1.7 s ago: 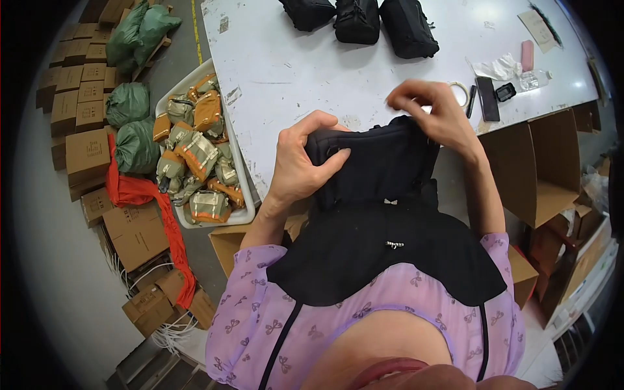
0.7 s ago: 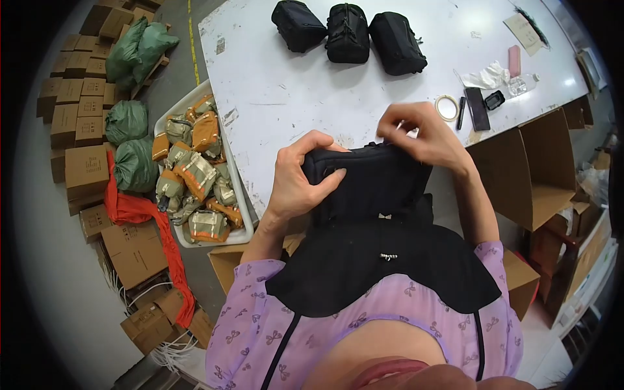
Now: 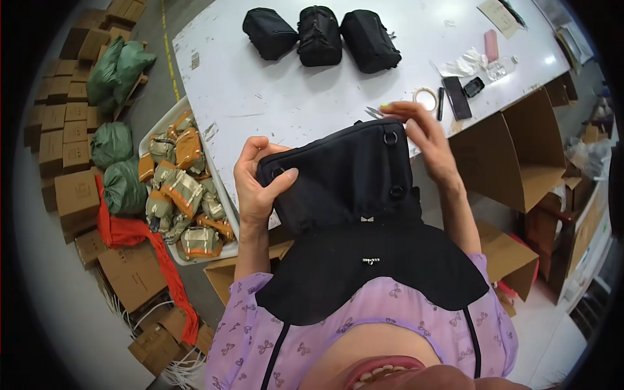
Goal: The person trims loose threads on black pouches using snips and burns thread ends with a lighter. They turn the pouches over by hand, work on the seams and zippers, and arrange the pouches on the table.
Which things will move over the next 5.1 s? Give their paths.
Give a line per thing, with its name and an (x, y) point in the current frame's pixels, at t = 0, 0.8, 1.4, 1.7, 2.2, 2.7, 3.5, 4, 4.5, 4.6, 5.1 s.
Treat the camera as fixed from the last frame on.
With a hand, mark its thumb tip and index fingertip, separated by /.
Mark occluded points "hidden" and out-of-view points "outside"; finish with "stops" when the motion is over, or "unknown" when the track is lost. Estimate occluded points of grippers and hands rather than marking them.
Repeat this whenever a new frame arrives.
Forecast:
black zippered pouch with metal rings: (339, 175) (339, 172) (335, 167) (333, 171) (336, 171) (335, 179) (339, 186) (343, 185) (340, 185) (345, 186) (336, 198)
metal thread snips: (376, 114) (376, 114) (376, 114) (376, 114) (376, 114) (376, 114) (376, 114) (379, 117) (385, 98) (377, 88) (330, 173)
left hand: (295, 171)/(274, 141) (290, 162)/(272, 133) (251, 133)/(270, 129) (253, 134)/(272, 124) (279, 181)/(274, 126) (292, 188)/(275, 134) (292, 194)/(273, 143) (298, 191)/(287, 161) (296, 187)/(285, 153) (300, 184)/(293, 150) (305, 186)/(301, 150)
right hand: (399, 128)/(394, 109) (385, 149)/(383, 121) (381, 154)/(385, 105) (383, 149)/(384, 108) (388, 150)/(387, 108) (386, 155)/(387, 116) (389, 160)/(383, 125) (388, 129)/(390, 121) (391, 107)/(382, 97) (393, 97)/(377, 87) (343, 176)/(340, 160)

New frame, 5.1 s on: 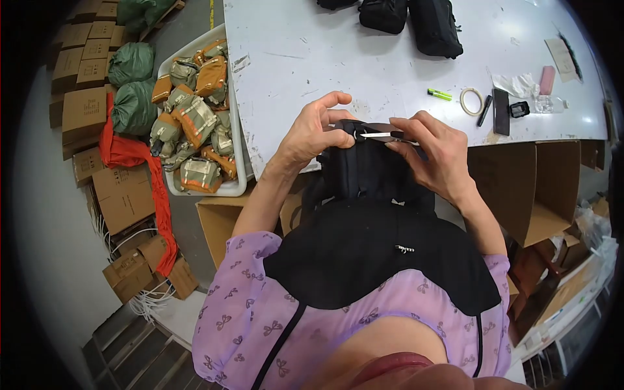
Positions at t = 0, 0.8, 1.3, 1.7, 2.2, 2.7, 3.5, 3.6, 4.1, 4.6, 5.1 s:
metal thread snips: (386, 136) (370, 134) (373, 133) (374, 132) (376, 134) (387, 132) (386, 134) (384, 135) stops

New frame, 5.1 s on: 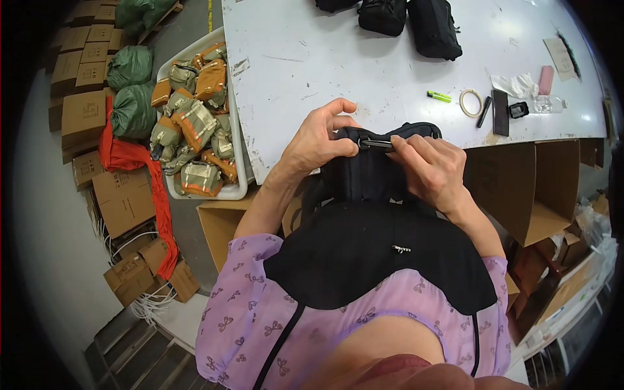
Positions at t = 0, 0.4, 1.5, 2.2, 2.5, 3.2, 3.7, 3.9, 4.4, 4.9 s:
black zippered pouch with metal rings: (378, 168) (379, 167) (369, 126) (374, 145) (372, 153) (367, 160) (370, 160) (371, 159) (374, 157) (375, 154)
metal thread snips: (381, 143) (382, 144) (418, 113) (431, 116) stops
neon green lighter: (439, 96) (439, 96) (439, 96) (436, 93) (411, 131) hidden hidden hidden hidden hidden
left hand: (351, 149)/(354, 114) (351, 149)/(352, 113) (333, 125)/(317, 95) (355, 142)/(343, 113) (358, 147)/(346, 119) (361, 157)/(349, 127) (362, 157)/(350, 126) (363, 158)/(351, 125) (365, 160)/(354, 126) (366, 161)/(357, 128)
right hand: (396, 154)/(398, 142) (397, 155)/(402, 143) (428, 114)/(426, 106) (418, 90)/(423, 90) (386, 138)/(394, 140) (382, 136)/(395, 154) (382, 133)/(400, 154) (384, 134)/(398, 155) (386, 129)/(403, 150) (384, 129)/(400, 145)

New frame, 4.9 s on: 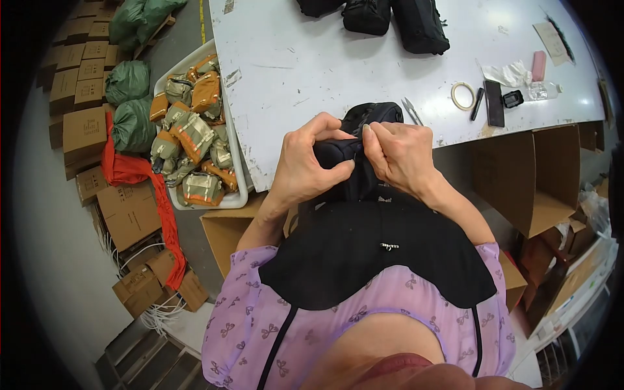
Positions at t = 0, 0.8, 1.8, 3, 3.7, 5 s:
black zippered pouch with metal rings: (356, 156) (356, 161) (358, 156) (371, 144) (369, 146) (357, 129)
neon green lighter: hidden hidden (373, 140) hidden hidden (428, 127)
left hand: (348, 164)/(336, 132) (340, 151)/(330, 125) (339, 152)/(326, 120) (326, 146)/(316, 110) (329, 149)/(318, 115) (289, 121)/(283, 87)
right hand: (363, 131)/(381, 145) (362, 141)/(376, 162) (375, 134)/(382, 152) (417, 111)/(424, 131) (416, 105)/(425, 123) (432, 114)/(428, 140)

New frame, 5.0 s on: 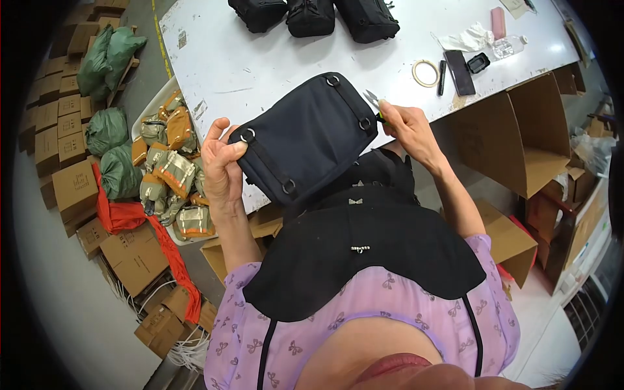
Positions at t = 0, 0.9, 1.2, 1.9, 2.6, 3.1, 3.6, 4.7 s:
black zippered pouch with metal rings: (306, 138) (304, 143) (302, 137) (297, 131) (289, 122) (287, 121) (289, 122) (301, 116)
left hand: (239, 149)/(228, 118) (244, 153)/(224, 115) (234, 145)/(219, 114) (230, 138)/(220, 114) (243, 129)/(221, 108) (243, 126)/(221, 109) (247, 129)/(224, 109) (261, 126)/(236, 103)
right hand: (381, 103)/(387, 130) (369, 109)/(388, 127) (383, 99)/(388, 123) (374, 103)/(382, 126) (317, 145)/(342, 159) (310, 149)/(335, 161) (308, 145)/(335, 155) (310, 138)/(332, 146)

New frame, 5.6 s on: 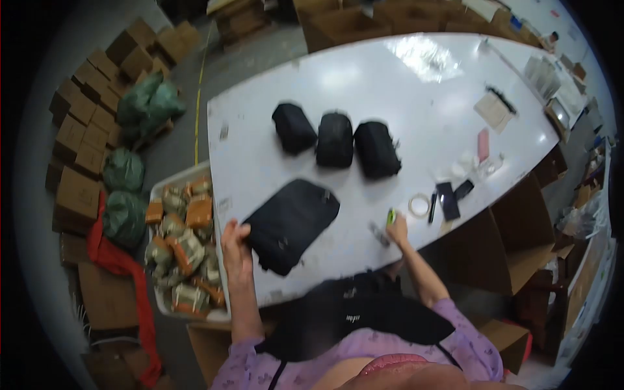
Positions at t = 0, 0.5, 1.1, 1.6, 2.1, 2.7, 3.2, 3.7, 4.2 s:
black zippered pouch with metal rings: (290, 224) (312, 235) (326, 239) (324, 256) (328, 232) (326, 277) (320, 273) (328, 265) (318, 271)
left hand: (244, 228)/(236, 217) (257, 225)/(268, 222) (266, 223)/(283, 220) (326, 226)/(313, 201) (294, 219)/(290, 218) (340, 255)/(317, 253) (334, 247)/(310, 250) (340, 238)/(319, 246) (336, 243)/(325, 249)
right hand: (390, 222)/(393, 212) (354, 222)/(354, 209) (373, 213)/(368, 225) (333, 226)/(335, 205) (364, 231)/(366, 226) (347, 246)/(347, 228) (353, 257)/(351, 252) (312, 280)/(328, 281) (331, 286)/(336, 268)

